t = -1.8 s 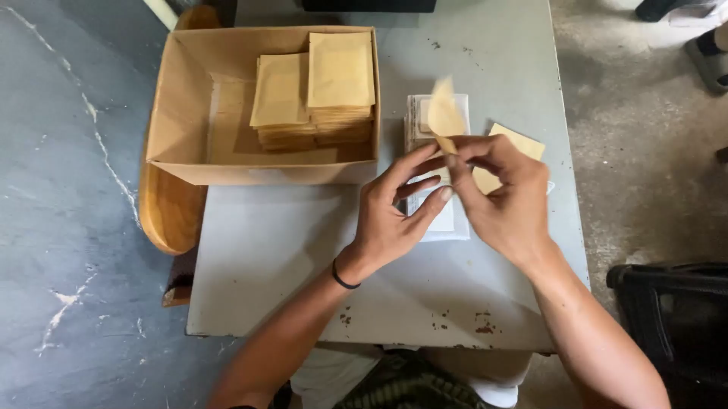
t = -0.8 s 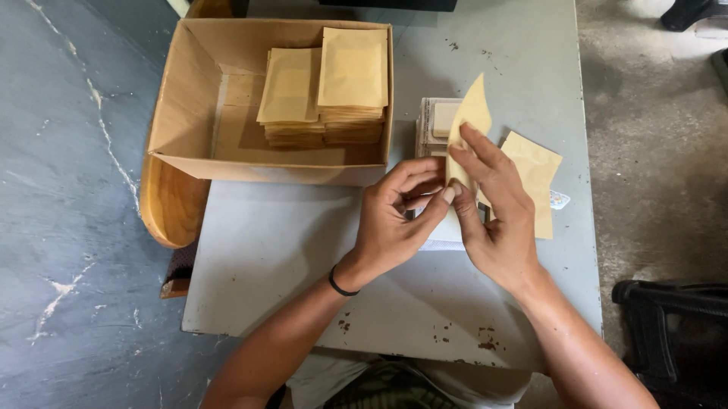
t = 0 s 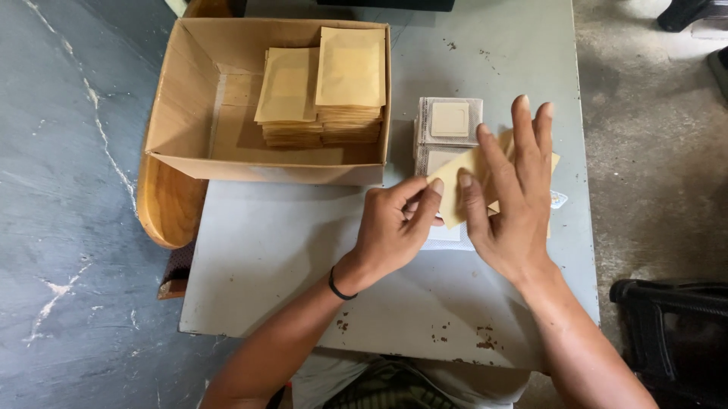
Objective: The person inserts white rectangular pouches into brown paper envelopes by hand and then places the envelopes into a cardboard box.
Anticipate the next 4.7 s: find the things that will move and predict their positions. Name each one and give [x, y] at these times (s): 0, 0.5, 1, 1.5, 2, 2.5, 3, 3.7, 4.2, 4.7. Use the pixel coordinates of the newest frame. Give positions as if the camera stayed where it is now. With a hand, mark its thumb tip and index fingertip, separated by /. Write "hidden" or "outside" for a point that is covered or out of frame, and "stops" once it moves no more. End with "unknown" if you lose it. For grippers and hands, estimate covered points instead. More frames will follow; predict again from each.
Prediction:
brown paper envelope: [472, 176] [458, 152] [440, 170] [442, 169] [438, 168] [438, 175] [431, 145] [424, 157] [458, 142] [447, 143]
left hand: [442, 189]/[426, 216] [430, 175]/[415, 207] [458, 207]/[457, 189] [457, 206]/[457, 183] [455, 201]/[456, 184] [442, 195]/[445, 184] [426, 192]/[426, 191] [442, 201]/[443, 191] [389, 158]/[369, 115] [380, 150]/[387, 158]
right hand: [469, 172]/[485, 130] [452, 184]/[455, 147] [471, 185]/[464, 168] [471, 184]/[462, 171] [466, 182]/[458, 167] [468, 187]/[459, 174] [439, 204]/[442, 183] [453, 191]/[455, 193] [480, 172]/[504, 163] [471, 172]/[489, 173]

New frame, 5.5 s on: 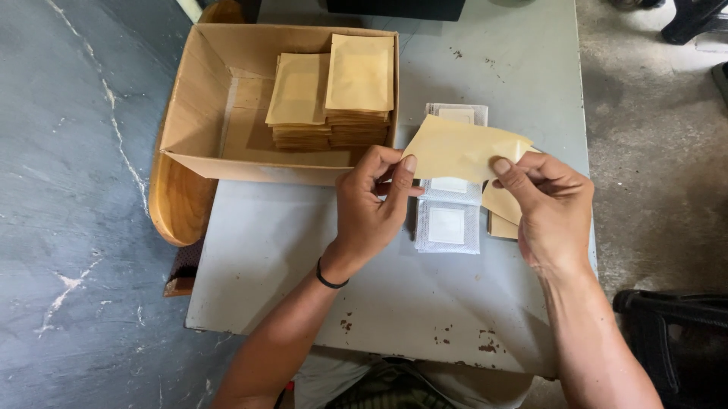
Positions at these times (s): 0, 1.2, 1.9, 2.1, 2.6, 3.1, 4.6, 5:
brown paper envelope: [464, 150] [454, 158] [438, 156] [439, 162] [381, 170] [380, 164] [396, 166] [383, 159]
left hand: [407, 164]/[409, 169] [388, 155]/[400, 149] [371, 143]/[381, 141] [363, 137]/[377, 134] [365, 140]/[420, 132] [389, 153]/[425, 141] [410, 162]/[431, 145] [395, 152]/[409, 125]
right hand: [496, 161]/[499, 164] [505, 174]/[497, 158] [493, 203]/[486, 169] [476, 225]/[472, 178] [380, 261]/[392, 213] [373, 270]/[385, 208] [443, 255]/[438, 224] [448, 238]/[433, 224]

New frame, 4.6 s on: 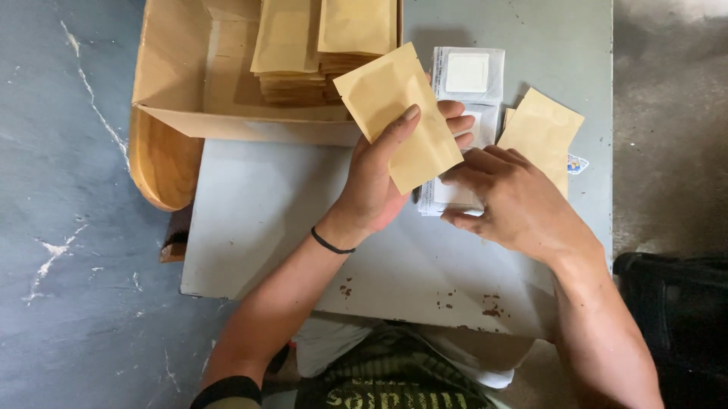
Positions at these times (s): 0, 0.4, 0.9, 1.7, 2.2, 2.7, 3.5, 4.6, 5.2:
brown paper envelope: [398, 117] [382, 109] [369, 105] [345, 96] [373, 102] [381, 104] [386, 107] [390, 109] [394, 105]
white rectangular pouch: [450, 193] [444, 184] [442, 187] [458, 159] [421, 193] [425, 195] [426, 193] [426, 192] [438, 193]
left hand: [415, 111]/[439, 92] [397, 99]/[414, 67] [381, 93]/[405, 69] [335, 72]/[392, 57] [375, 88]/[434, 78] [383, 91]/[441, 84] [386, 90]/[446, 86] [385, 92]/[451, 87] [394, 98]/[431, 56]
right hand: [448, 219]/[443, 186] [454, 201]/[438, 186] [455, 181]/[441, 183] [462, 154]/[453, 130] [436, 170]/[417, 171] [438, 170]/[415, 177] [443, 167]/[431, 203] [443, 170]/[432, 193] [442, 159]/[420, 166]

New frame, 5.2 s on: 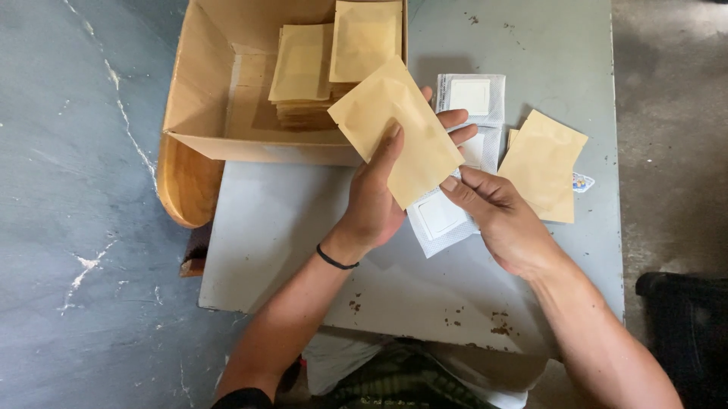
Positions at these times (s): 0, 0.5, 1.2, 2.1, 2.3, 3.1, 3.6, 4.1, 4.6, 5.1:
brown paper envelope: [397, 132] [403, 133] [392, 126] [385, 140] [382, 138] [385, 144] [383, 144] [381, 144] [385, 144] [432, 112]
white rectangular pouch: [438, 212] [443, 211] [434, 201] [434, 204] [432, 203] [435, 204] [436, 203] [439, 200] [440, 204] [484, 195]
left hand: [396, 127]/[431, 87] [409, 136]/[442, 93] [406, 135]/[447, 97] [354, 125]/[354, 65] [342, 120]/[352, 68] [347, 125]/[355, 74] [337, 131]/[348, 77] [335, 135]/[344, 82] [327, 152]/[333, 74] [456, 169]/[353, 75]
right hand: [444, 180]/[424, 186] [452, 174]/[447, 205] [446, 188]/[447, 177] [446, 189]/[455, 175] [444, 189]/[454, 179] [440, 198]/[451, 179] [440, 195]/[450, 180] [441, 190]/[451, 175] [440, 193]/[450, 175] [482, 175]/[463, 171]

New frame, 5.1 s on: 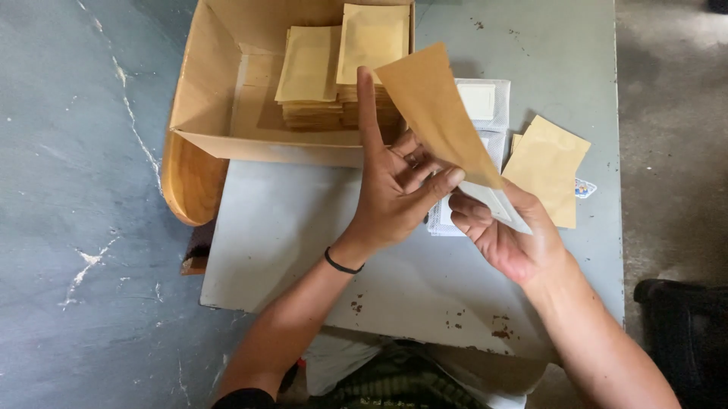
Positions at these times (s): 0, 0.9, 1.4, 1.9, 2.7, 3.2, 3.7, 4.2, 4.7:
brown paper envelope: [438, 116] [402, 121] [403, 138] [405, 139] [397, 128] [398, 135] [393, 139] [386, 138] [396, 138]
white rectangular pouch: [487, 199] [458, 183] [456, 196] [460, 193] [449, 187] [448, 192] [443, 195] [432, 195] [437, 196]
left hand: [461, 173]/[361, 78] [409, 124]/[423, 100] [393, 133]/[423, 86] [402, 138]/[426, 90] [406, 137]/[444, 108] [372, 122]/[377, 61] [346, 121]/[355, 56] [336, 121]/[347, 53] [405, 142]/[376, 58]
right hand: [485, 179]/[467, 174] [462, 179]/[463, 179] [463, 186]/[462, 188] [465, 184]/[472, 188] [448, 201]/[458, 181] [447, 203]/[455, 191] [443, 207]/[451, 192] [439, 207]/[439, 191] [443, 201]/[446, 188]

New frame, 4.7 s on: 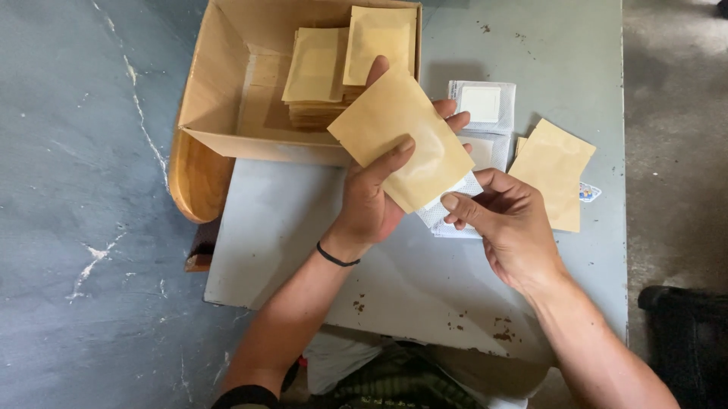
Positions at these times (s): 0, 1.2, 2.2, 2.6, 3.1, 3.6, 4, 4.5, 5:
brown paper envelope: [402, 139] [393, 140] [408, 144] [409, 146] [427, 168] [425, 171] [428, 173] [428, 155] [480, 156]
white rectangular pouch: [441, 198] [423, 195] [428, 197] [434, 198] hidden hidden hidden hidden hidden
left hand: [411, 143]/[383, 60] [383, 125]/[429, 122] [407, 133]/[457, 136] [417, 141]/[444, 113] [412, 137]/[420, 99] [419, 145]/[415, 100] [421, 146]/[424, 96] [428, 141]/[453, 107] [463, 175]/[456, 175]
right hand: [447, 202]/[450, 190] [444, 207]/[440, 187] [438, 207]/[437, 190] [438, 204]/[442, 189] [460, 210]/[466, 208] [449, 221]/[458, 212] [444, 219]/[460, 218] [500, 211]/[506, 215] [499, 170]/[495, 183]

